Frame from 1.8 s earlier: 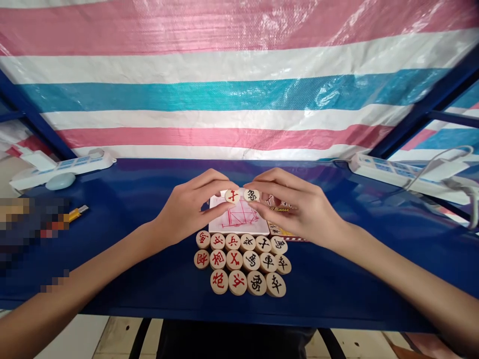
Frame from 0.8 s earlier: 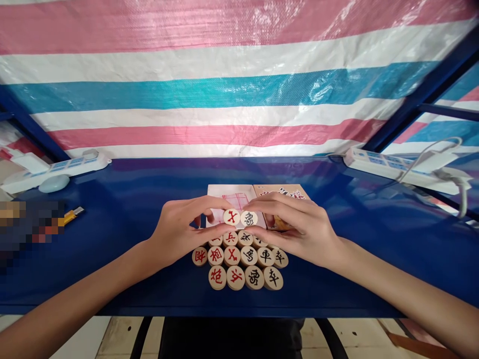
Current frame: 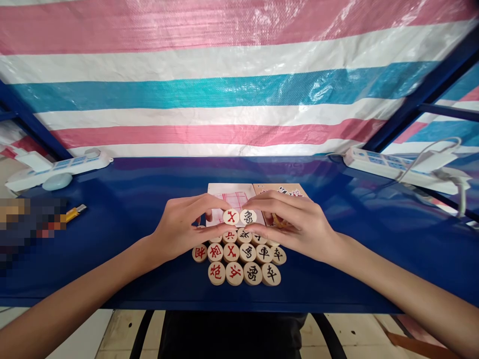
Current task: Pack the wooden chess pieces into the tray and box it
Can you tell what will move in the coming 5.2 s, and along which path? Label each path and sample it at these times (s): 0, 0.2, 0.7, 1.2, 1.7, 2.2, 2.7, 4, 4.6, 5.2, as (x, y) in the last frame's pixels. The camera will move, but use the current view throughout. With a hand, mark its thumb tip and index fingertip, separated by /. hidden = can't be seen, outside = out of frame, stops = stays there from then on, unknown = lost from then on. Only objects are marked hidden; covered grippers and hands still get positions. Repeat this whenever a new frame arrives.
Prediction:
wooden chess piece, red 士: (231, 217) (227, 210) (213, 211) (214, 211) (219, 220) (217, 219) (219, 218) (216, 219) stops
left hand: (233, 228)/(231, 213) (226, 217)/(227, 206) (212, 214)/(216, 209) (212, 215)/(217, 211) (212, 211)/(225, 215) (216, 213)/(223, 216) (221, 216)/(218, 215) (217, 215)/(217, 217) (213, 210)/(219, 213) (206, 195)/(211, 189)
right hand: (253, 232)/(246, 211) (254, 222)/(247, 205) (260, 219)/(257, 212) (259, 220)/(250, 213) (257, 222)/(247, 224) (256, 220)/(246, 222) (256, 221)/(246, 217) (256, 223)/(249, 224) (257, 216)/(250, 217) (258, 213)/(255, 220)

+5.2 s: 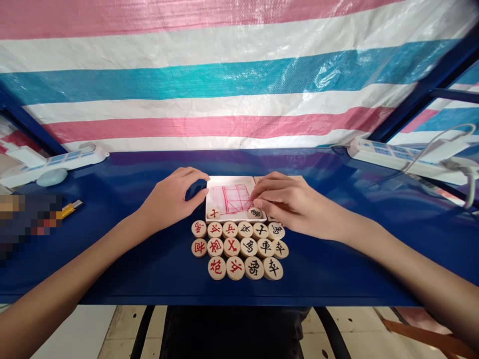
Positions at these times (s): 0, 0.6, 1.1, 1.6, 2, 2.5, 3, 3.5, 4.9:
wooden chess piece, red 相: (198, 247) (198, 247) (198, 247) (198, 247) (198, 247) (199, 248) (199, 247) (191, 258) (227, 196)
wooden chess piece, black 卒: (280, 249) (280, 249) (280, 249) (280, 249) (280, 249) (281, 249) (281, 249) (283, 252) (248, 196)
left hand: (206, 189)/(210, 182) (208, 191)/(212, 188) (204, 182)/(212, 175) (168, 241)/(177, 233) (180, 253)/(190, 238) (184, 257)/(196, 243) (184, 264)/(198, 251) (187, 267)/(193, 249) (225, 203)/(234, 190)

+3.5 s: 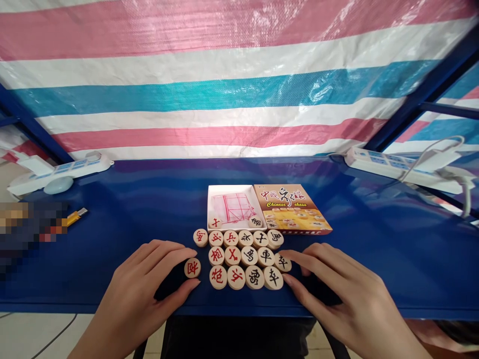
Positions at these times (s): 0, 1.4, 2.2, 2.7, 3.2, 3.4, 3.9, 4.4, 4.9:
wooden chess piece, red 相: (192, 267) (227, 206) (230, 218) (231, 217) (230, 219) (231, 217) (228, 215) (228, 220) (228, 221)
wooden chess piece, black 卒: (283, 262) (248, 206) (246, 218) (247, 217) (247, 218) (247, 217) (242, 220) stops
left hand: (188, 277)/(194, 258) (226, 213)/(234, 200) (234, 227)/(231, 213) (233, 229)/(231, 212) (233, 229)/(230, 215) (236, 228)/(233, 211) (229, 222)/(233, 212) (224, 210)/(230, 213) (209, 197)/(210, 183)
right hand: (293, 280)/(286, 257) (254, 216)/(251, 199) (251, 229)/(252, 213) (252, 230)/(251, 211) (252, 229)/(252, 214) (253, 230)/(251, 212) (249, 225)/(241, 216) (256, 218)/(245, 223) (259, 201)/(248, 196)

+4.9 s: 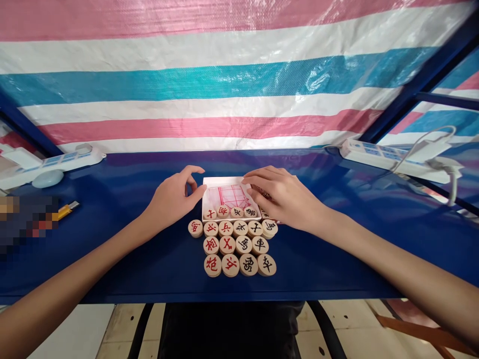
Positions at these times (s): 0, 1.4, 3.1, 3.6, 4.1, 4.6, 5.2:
wooden chess piece, red 炮: (213, 265) (213, 265) (213, 265) (213, 265) (193, 251) (225, 190) (223, 199)
wooden chess piece, black 卒: (266, 264) (266, 264) (266, 264) (266, 264) (252, 221) (239, 184) (239, 200)
left hand: (204, 188)/(205, 175) (207, 189)/(213, 178) (168, 255)/(178, 238) (211, 276)/(204, 258) (187, 260)/(188, 242) (219, 198)/(222, 187) (215, 206)/(221, 194)
right hand: (255, 191)/(244, 187) (256, 182)/(245, 169) (319, 255)/(309, 247) (268, 280)/(278, 258) unknown

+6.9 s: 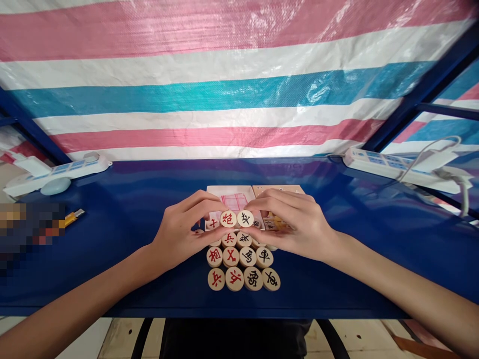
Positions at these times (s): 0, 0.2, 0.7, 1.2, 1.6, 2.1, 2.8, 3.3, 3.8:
wooden chess piece, red 炮: (228, 218) (228, 219) (228, 220) (227, 220) (229, 220) (213, 198) (216, 209) (215, 209) hidden
wooden chess piece, black 卒: (245, 218) (245, 220) (245, 220) (245, 219) (247, 221) (251, 199) (251, 210) (250, 212) hidden
left hand: (227, 225)/(229, 214) (227, 226)/(229, 215) (227, 228)/(228, 216) (227, 229)/(228, 216) (227, 230)/(228, 217) (211, 204)/(214, 198) (215, 210)/(224, 211) (215, 207)/(222, 210) (221, 215)/(233, 218)
right hand: (249, 231)/(249, 215) (249, 231)/(249, 216) (250, 232)/(250, 217) (250, 232)/(249, 216) (249, 236)/(251, 218) (255, 205)/(252, 197) (255, 207)/(250, 214) (253, 207)/(253, 217) (253, 216)/(245, 220)

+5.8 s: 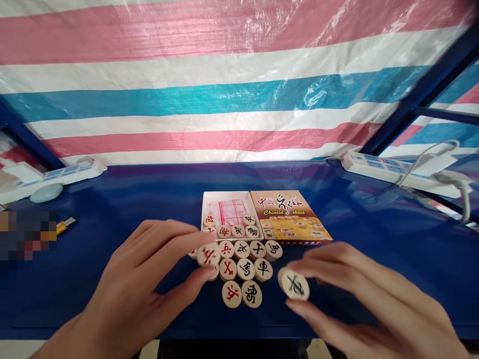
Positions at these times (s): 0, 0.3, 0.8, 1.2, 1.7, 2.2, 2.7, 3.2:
wooden chess piece, red 兵: (208, 255) (226, 211) (230, 226) stops
wooden chess piece, black 車: (294, 285) (248, 207) (255, 220) (239, 220) (246, 226) stops
left hand: (207, 260)/(215, 243) (224, 219)/(231, 204) (228, 233)/(232, 219) (227, 231)/(228, 217) (224, 231)/(235, 214) (229, 230)/(231, 213) (228, 231)/(229, 216) (228, 232)/(227, 218)
right hand: (297, 291)/(294, 263) (254, 223)/(252, 202) (258, 232)/(256, 214) (246, 234)/(240, 214) (253, 239)/(246, 219) (254, 235)/(241, 218) (251, 237)/(242, 215) (250, 238)/(242, 216)

